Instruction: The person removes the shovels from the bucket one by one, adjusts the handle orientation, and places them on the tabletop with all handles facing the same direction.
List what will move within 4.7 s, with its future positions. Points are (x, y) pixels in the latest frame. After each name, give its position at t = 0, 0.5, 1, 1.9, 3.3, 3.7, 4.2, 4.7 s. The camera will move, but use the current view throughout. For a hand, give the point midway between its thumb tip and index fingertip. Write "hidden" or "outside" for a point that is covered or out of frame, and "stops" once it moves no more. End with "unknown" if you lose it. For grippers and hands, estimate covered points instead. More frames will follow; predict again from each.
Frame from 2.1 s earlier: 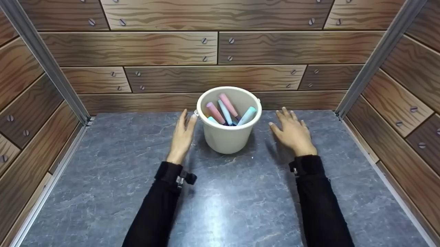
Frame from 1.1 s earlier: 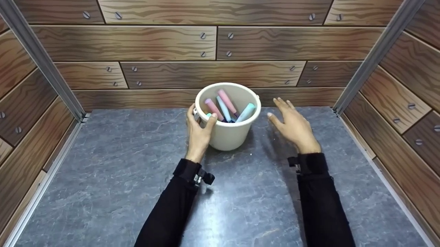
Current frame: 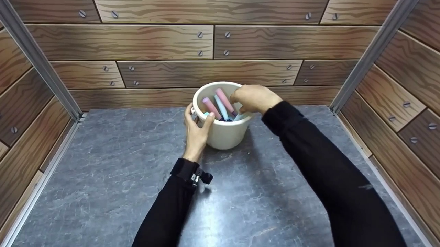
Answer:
light blue toy trowel: (240, 116) (238, 118) (238, 116) (238, 106) (255, 77) (263, 72) (274, 74) (282, 82)
right hand: (244, 114) (248, 119) (250, 115) (260, 98) (285, 77) (293, 79) (302, 84) (308, 94)

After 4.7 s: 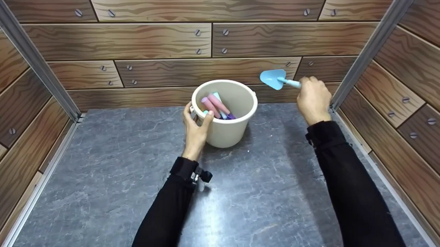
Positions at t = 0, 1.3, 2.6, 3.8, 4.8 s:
light blue toy trowel: (280, 80) (293, 105) (301, 116) stops
right hand: (307, 91) (314, 117) (314, 127) (310, 129) (292, 101)

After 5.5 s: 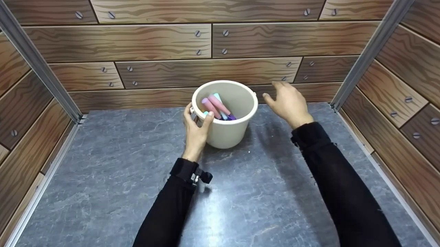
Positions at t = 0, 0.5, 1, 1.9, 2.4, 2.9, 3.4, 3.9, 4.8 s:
purple square shovel with pink handle: (221, 107) (221, 107) (221, 107) (221, 107) (215, 105) (218, 105) (219, 102) (221, 97) (234, 99)
right hand: (274, 93) (257, 94) (240, 98) (220, 106) (215, 110) (223, 107) (222, 104) (225, 98) (237, 88)

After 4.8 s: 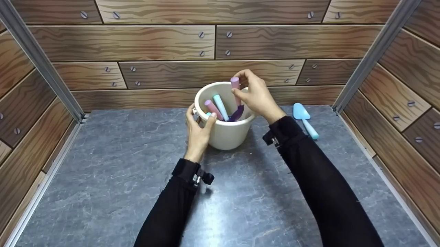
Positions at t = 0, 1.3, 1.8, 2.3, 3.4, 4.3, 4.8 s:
purple square shovel with pink handle: (238, 101) (246, 81) (259, 74) (272, 78) (288, 91) (291, 103) (293, 109)
right hand: (240, 89) (256, 72) (270, 67) (282, 71) (297, 84) (301, 98) (303, 103)

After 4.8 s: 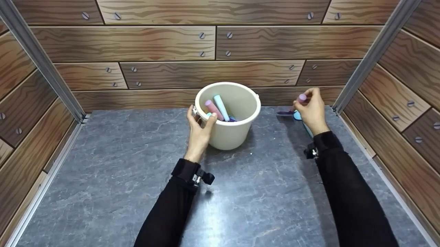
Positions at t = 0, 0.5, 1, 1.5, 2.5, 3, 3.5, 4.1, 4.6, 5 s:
purple square shovel with pink handle: (293, 109) (293, 111) (289, 113) (286, 115) (286, 120) stops
right hand: (303, 103) (304, 106) (298, 113) (293, 121) (289, 132) (288, 132) (289, 130) (287, 120) (282, 108) (276, 101)

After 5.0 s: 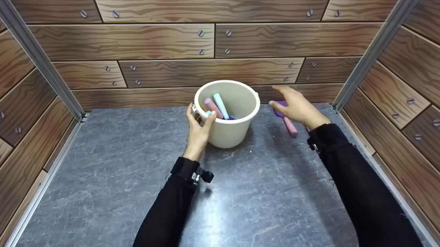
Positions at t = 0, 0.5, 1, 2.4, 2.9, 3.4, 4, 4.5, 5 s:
pink-handled purple garden tool: (214, 108) (214, 108) (214, 108) (214, 108) (212, 107) (216, 111) (219, 108) (223, 104) (227, 102)
right hand: (276, 99) (263, 95) (248, 95) (222, 105) (216, 109) (219, 115) (222, 106) (227, 97) (233, 93)

